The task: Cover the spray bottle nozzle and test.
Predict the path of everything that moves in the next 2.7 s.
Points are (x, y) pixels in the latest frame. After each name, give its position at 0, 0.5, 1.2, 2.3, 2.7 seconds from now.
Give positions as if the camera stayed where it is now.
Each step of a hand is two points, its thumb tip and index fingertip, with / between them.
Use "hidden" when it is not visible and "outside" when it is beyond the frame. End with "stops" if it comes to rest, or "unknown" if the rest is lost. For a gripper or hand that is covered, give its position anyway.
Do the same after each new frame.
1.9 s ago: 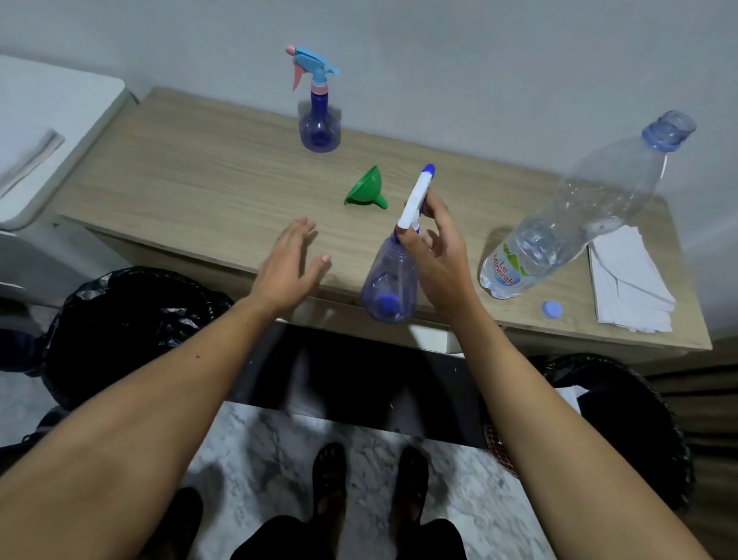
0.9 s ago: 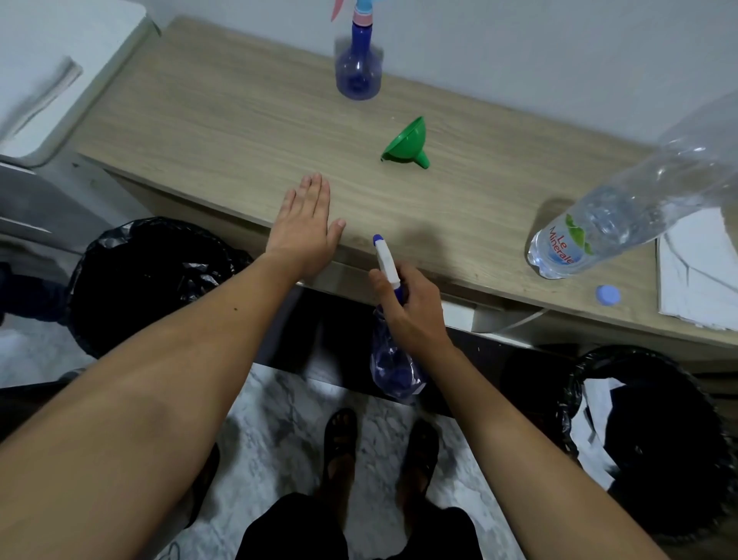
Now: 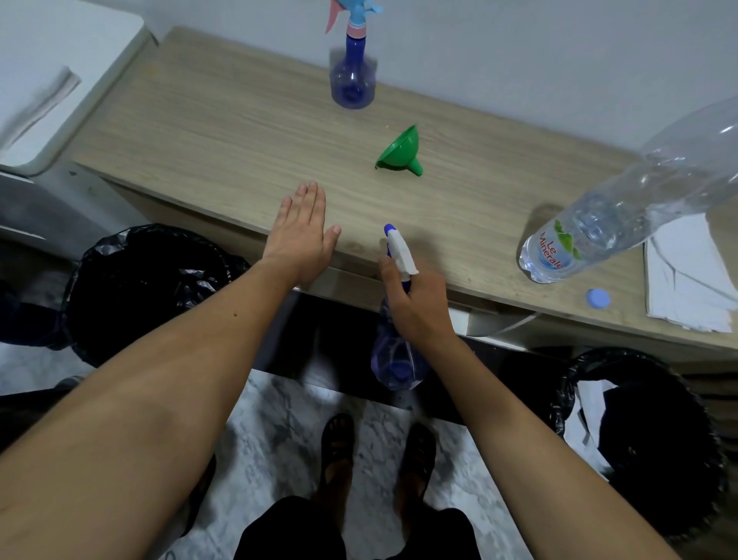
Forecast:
tall blue spray bottle with white head: (397, 331) (415, 308) (470, 184) (432, 60) (430, 54)
left hand: (333, 224)/(315, 188) (345, 230)/(325, 195) (470, 237)/(457, 192) (449, 102)/(422, 63) (422, 101)/(395, 65)
right hand: (385, 258)/(397, 295) (410, 237)/(421, 233) (480, 135)/(493, 122) (433, 23)/(453, 7) (438, 25)/outside

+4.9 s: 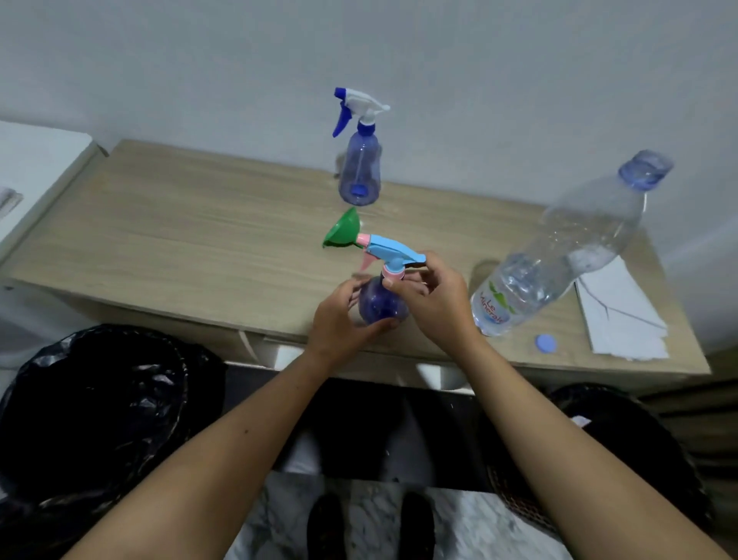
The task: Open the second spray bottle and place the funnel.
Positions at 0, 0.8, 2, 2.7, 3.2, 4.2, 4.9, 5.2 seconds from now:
round purple spray bottle body: (381, 300) (390, 313) stops
light blue and pink spray head: (391, 253) (412, 273) (412, 279) (462, 160) (418, 241) (409, 256) (400, 263) (400, 263)
left hand: (400, 319)/(371, 281) (407, 334)/(383, 297) (402, 334)/(380, 292) (404, 339)/(383, 293) (402, 338)/(381, 293) (403, 333)/(377, 293) (395, 336)/(375, 293) (398, 337)/(376, 295)
right hand: (394, 287)/(402, 271) (401, 294)/(411, 276) (402, 298)/(416, 275) (439, 197)/(463, 185) (412, 258)/(428, 256) (395, 249)/(409, 239) (357, 231)/(349, 219) (366, 227)/(362, 218)

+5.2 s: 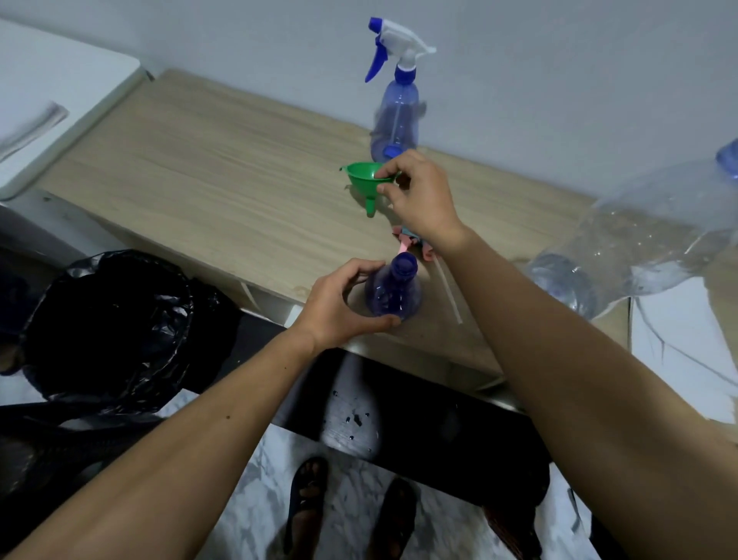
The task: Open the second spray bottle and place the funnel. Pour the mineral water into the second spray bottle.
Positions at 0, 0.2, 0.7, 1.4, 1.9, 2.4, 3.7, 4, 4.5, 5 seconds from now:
green funnel: (368, 181) (377, 174) (434, 194) (419, 228) (418, 239) (409, 243) (417, 244) stops
large clear mineral water bottle: (638, 237) (638, 237) (638, 237) (638, 237) (638, 237) (638, 237) (611, 255) (576, 296) (538, 389) (541, 419)
right hand: (384, 192)/(382, 181) (392, 185)/(392, 176) (453, 222)/(457, 215) (439, 268)/(436, 265) (435, 275)/(437, 272) (435, 283)/(436, 267) (560, 259)/(635, 262) (546, 294)/(625, 270) (514, 363)/(575, 324) (503, 380)/(548, 334)

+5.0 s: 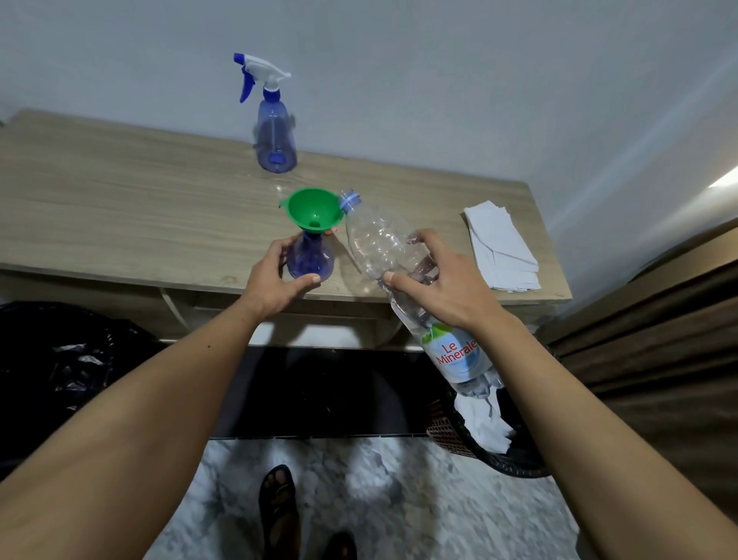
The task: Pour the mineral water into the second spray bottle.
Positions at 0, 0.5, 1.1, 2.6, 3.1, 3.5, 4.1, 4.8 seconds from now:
large clear mineral water bottle: (415, 289) (419, 289) (423, 285) (408, 256) (415, 204) (415, 181) (422, 179) (428, 168)
right hand: (389, 274)/(408, 241) (388, 275)/(407, 239) (390, 273)/(405, 231) (386, 262)/(416, 219) (391, 212)/(437, 182) (391, 186)/(442, 163) (399, 193)/(447, 161) (344, 233)/(347, 212)

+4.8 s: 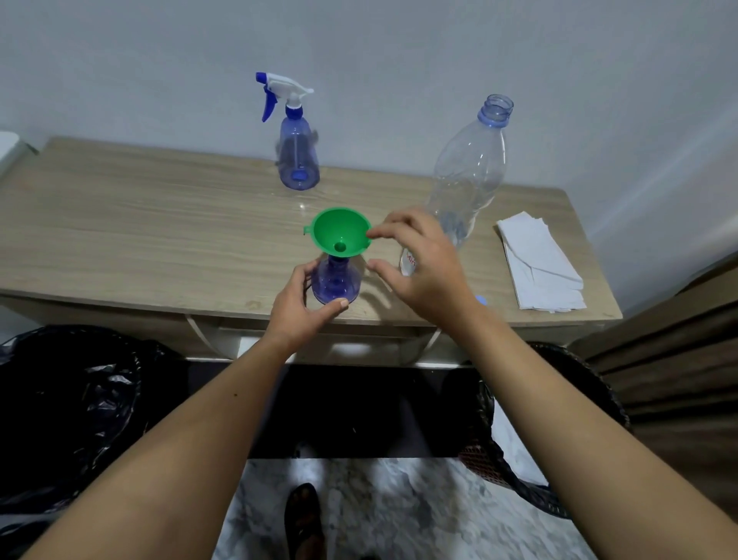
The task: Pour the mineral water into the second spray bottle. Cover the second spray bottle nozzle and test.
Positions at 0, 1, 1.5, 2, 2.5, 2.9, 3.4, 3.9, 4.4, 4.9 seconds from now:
light blue and pink spray head: hidden (340, 235) (340, 235) (340, 235) (341, 235) (342, 226) (346, 160) (359, 148) (345, 215) (339, 234)
green funnel: (341, 231) (348, 187) (342, 207) (345, 201) (338, 190) stops
right hand: (373, 259)/(377, 236) (368, 206)/(368, 203) (356, 221)/(355, 216) (356, 220)/(359, 212) (346, 242)/(358, 245) (347, 235)/(354, 237) (355, 184)/(363, 168) (354, 189)/(367, 174) (344, 243)/(356, 225) (341, 260)/(350, 244)

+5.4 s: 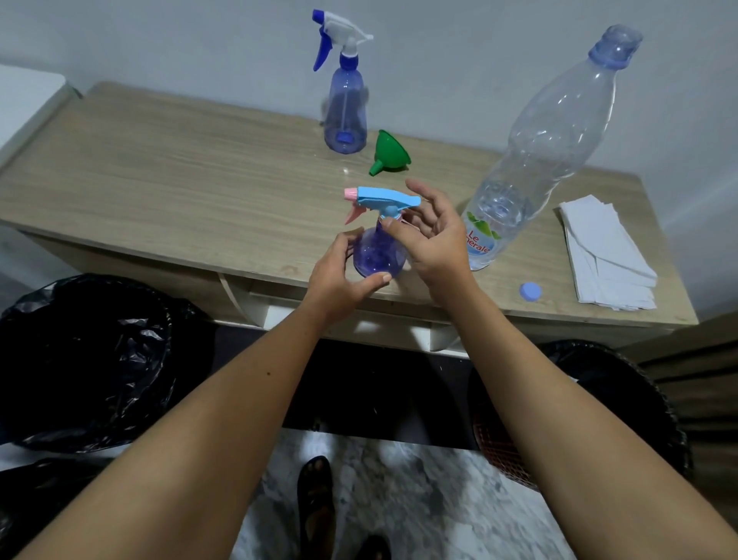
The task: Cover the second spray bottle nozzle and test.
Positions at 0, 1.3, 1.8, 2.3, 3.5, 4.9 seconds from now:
light blue and pink spray head: (384, 201) (396, 194) (408, 202) (396, 192) (403, 197) (404, 195)
right hand: (387, 229)/(404, 199) (385, 235)/(410, 213) (390, 233)/(405, 217) (387, 229)/(398, 204) (390, 242)/(405, 222) (384, 226)/(425, 206)

